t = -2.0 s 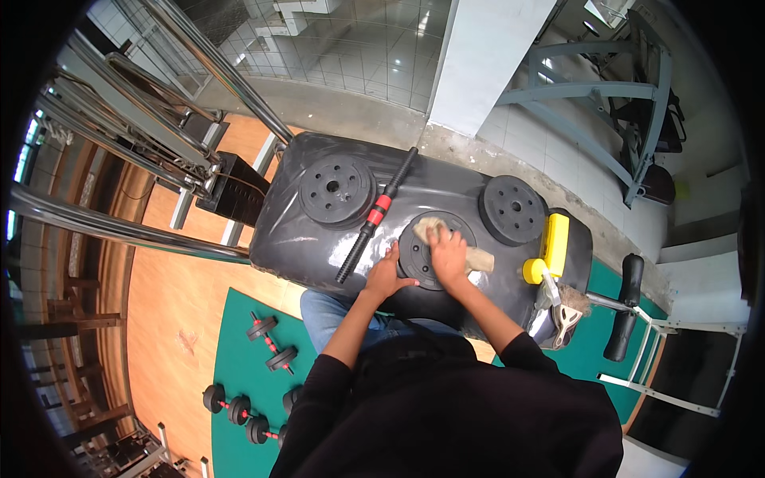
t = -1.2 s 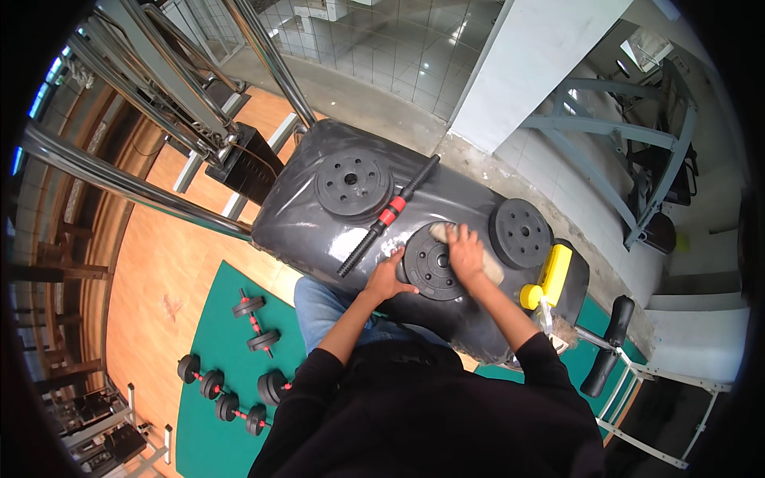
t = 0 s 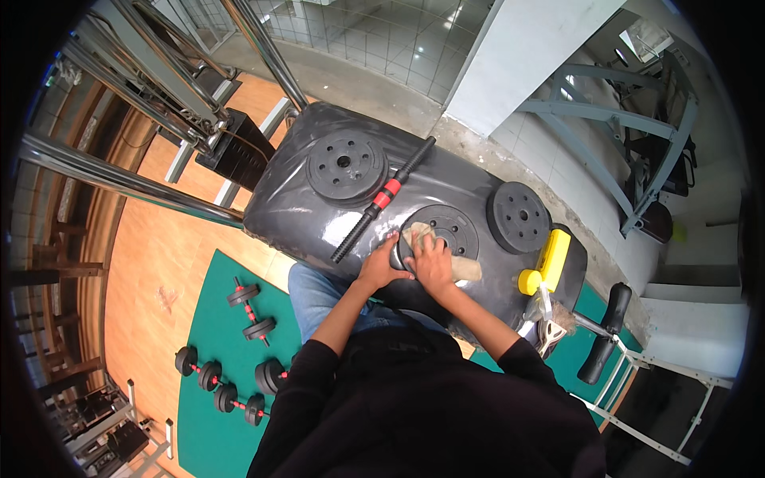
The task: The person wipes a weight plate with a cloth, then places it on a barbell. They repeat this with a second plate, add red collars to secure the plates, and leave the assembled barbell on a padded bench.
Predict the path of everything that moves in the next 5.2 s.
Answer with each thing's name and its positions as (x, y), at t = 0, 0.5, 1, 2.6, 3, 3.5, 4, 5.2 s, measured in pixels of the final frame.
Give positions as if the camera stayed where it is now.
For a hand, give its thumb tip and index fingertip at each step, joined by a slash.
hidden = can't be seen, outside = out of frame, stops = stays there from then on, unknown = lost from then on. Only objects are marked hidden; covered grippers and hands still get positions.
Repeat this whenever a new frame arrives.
beige cloth: (445, 256) (446, 258) (448, 269) (453, 287) (452, 266) (464, 270) (459, 257) (452, 269)
left hand: (412, 279)/(395, 234) (412, 277)/(394, 231) (403, 256)/(398, 228) (415, 242)/(397, 230) stops
right hand: (417, 257)/(414, 234) (422, 258)/(415, 242) (429, 270)/(415, 259) (432, 283)/(421, 271) (438, 264)/(427, 255) (431, 245)/(432, 242) (433, 256)/(432, 250) (425, 257)/(426, 253)

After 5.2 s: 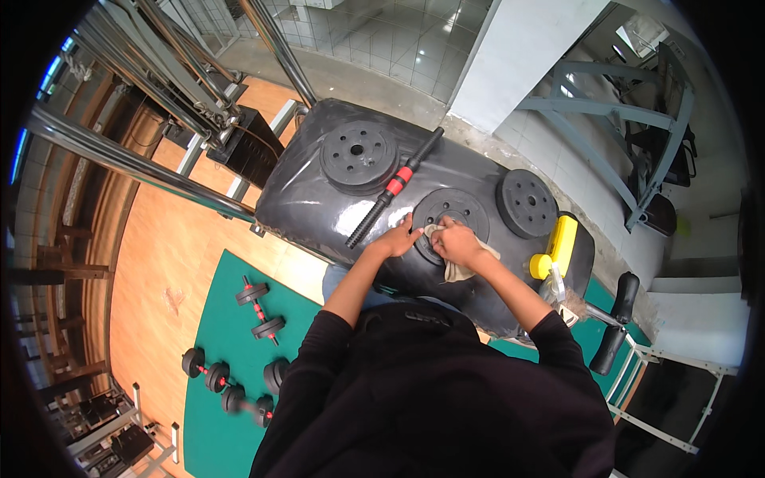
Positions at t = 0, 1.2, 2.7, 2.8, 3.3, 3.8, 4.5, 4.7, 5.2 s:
black weight plate: (451, 223) (444, 231) (447, 229) (448, 229) (448, 226) (450, 224) (444, 230) (448, 234) (481, 225)
beige cloth: (463, 256) (485, 221) (494, 240) (496, 248) (469, 252) (444, 259) (459, 289) (463, 291) (494, 250)
left hand: (421, 231)/(405, 214) (407, 247)/(399, 218) (410, 244)/(401, 214) (415, 237)/(403, 214) (431, 235)/(407, 208) (428, 234)/(409, 206) (437, 231)/(414, 195) (449, 226)/(426, 193) (465, 233)/(467, 216)
right hand: (436, 244)/(436, 240) (476, 212)/(478, 205) (490, 237)/(491, 226) (492, 241)/(492, 229) (437, 250)/(446, 236) (442, 230)/(444, 231) (458, 259)/(474, 255) (462, 261)/(469, 256) (491, 238)/(494, 219)

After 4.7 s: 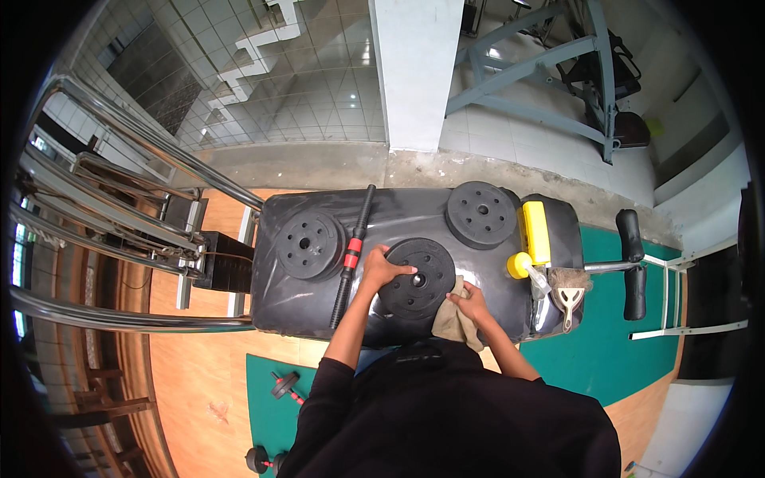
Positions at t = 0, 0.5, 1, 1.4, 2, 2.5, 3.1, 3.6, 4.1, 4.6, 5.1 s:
black weight plate: (417, 278) (432, 266) (428, 262) (420, 276) (360, 338) (316, 328) (313, 241) (308, 242) (301, 242) stops
beige cloth: (457, 320) (456, 281) (457, 275) (470, 278) (464, 278) (464, 278) (464, 278) (464, 278) (466, 278) (417, 261) (398, 233)
left hand: (415, 272)/(384, 249) (427, 275)/(420, 260) (420, 275)/(408, 259) (417, 287)/(405, 272) (343, 337)/(339, 337) (297, 330)/(296, 328) (313, 246)/(288, 241) (290, 244)/(278, 234) (372, 283)/(371, 277) (411, 263)/(402, 261) (398, 245)/(382, 225)
right hand: (445, 294)/(452, 284) (454, 268)/(448, 248) (452, 276)/(454, 255) (436, 285)/(449, 256) (378, 331)/(375, 305) (326, 321)/(341, 289) (324, 245)/(354, 217) (336, 259)/(367, 241) (447, 287)/(477, 270) (416, 281)/(419, 269) (439, 248)/(464, 215)

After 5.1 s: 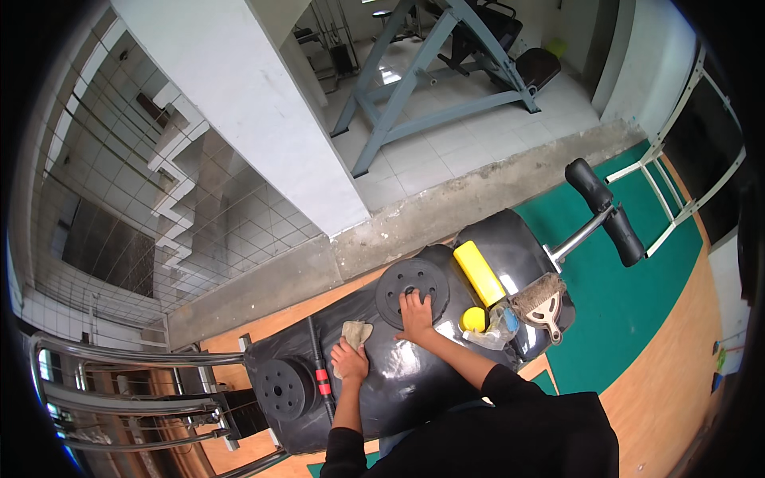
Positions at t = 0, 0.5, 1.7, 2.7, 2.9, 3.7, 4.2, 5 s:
black weight plate: (412, 293) (414, 328) outside (419, 367) (417, 367) (417, 361) stops
clear spray bottle: (488, 337) (488, 337) (488, 337) (488, 337) (488, 337) (488, 337) (500, 338) (477, 376)
right hand: (396, 335)/(404, 293) (400, 366)/(405, 327) unknown

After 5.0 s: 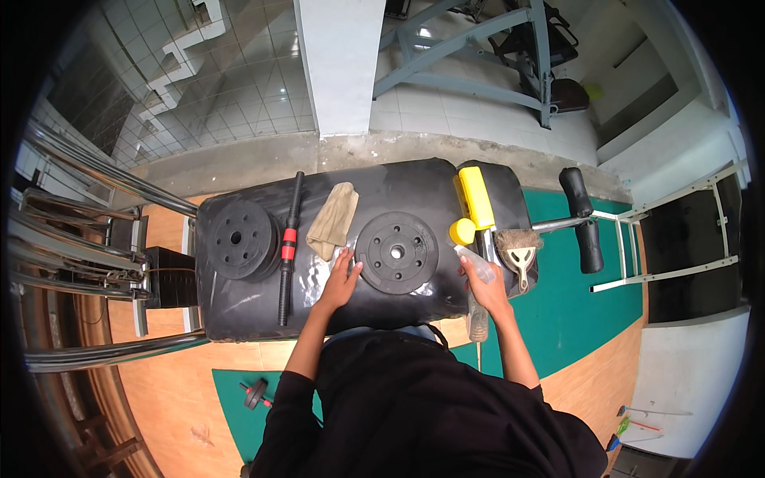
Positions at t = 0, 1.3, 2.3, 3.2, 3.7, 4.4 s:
beige cloth: (332, 220) (332, 220) (332, 220) (389, 210) (433, 256) (429, 257)
clear spray bottle: (477, 266) (506, 253) (491, 241) (485, 247) stops
left hand: (360, 265)/(351, 252) (334, 250)/(345, 251) (343, 253)/(348, 252) (387, 226)/(370, 212) (389, 279)/(359, 237) (387, 292)/(362, 237)
right hand: (460, 259)/(462, 275) (489, 267)/(498, 249) (474, 248)/(483, 232) (418, 268)/(438, 244) (425, 248)/(428, 233) (424, 262)/(418, 247)

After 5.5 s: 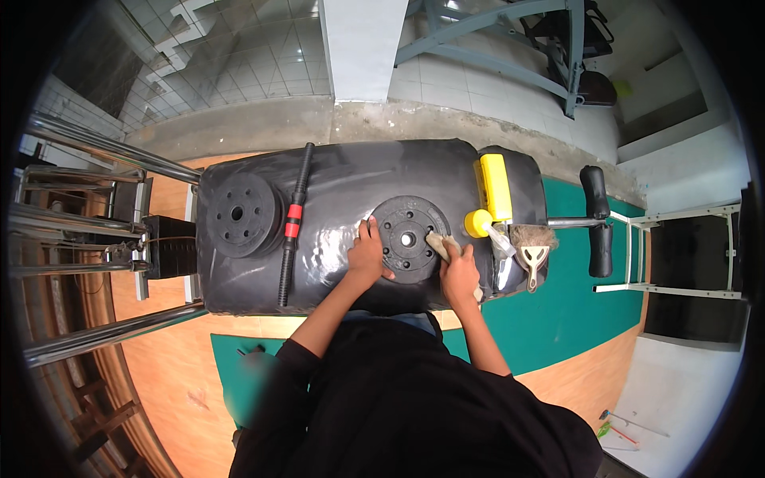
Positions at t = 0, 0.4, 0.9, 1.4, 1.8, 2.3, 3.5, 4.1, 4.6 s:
beige cloth: (449, 256) (439, 221) (430, 210) (417, 216) (383, 228) (399, 263) (394, 222) (395, 230) (450, 252)
left hand: (391, 277)/(369, 217) (390, 273)/(368, 212) (389, 273)/(359, 222) (377, 273)/(358, 222) (372, 271)/(359, 223) (363, 258)/(361, 224) (365, 229)/(361, 227) (361, 223)/(364, 227) (369, 232)/(363, 223)
right hand: (443, 259)/(444, 240) (432, 218)/(431, 202) (420, 214)/(417, 199) (410, 213)/(406, 201) (377, 224)/(366, 212) (392, 265)/(380, 248) (388, 228)/(377, 213) (383, 235)/(375, 227) (443, 257)/(435, 242)

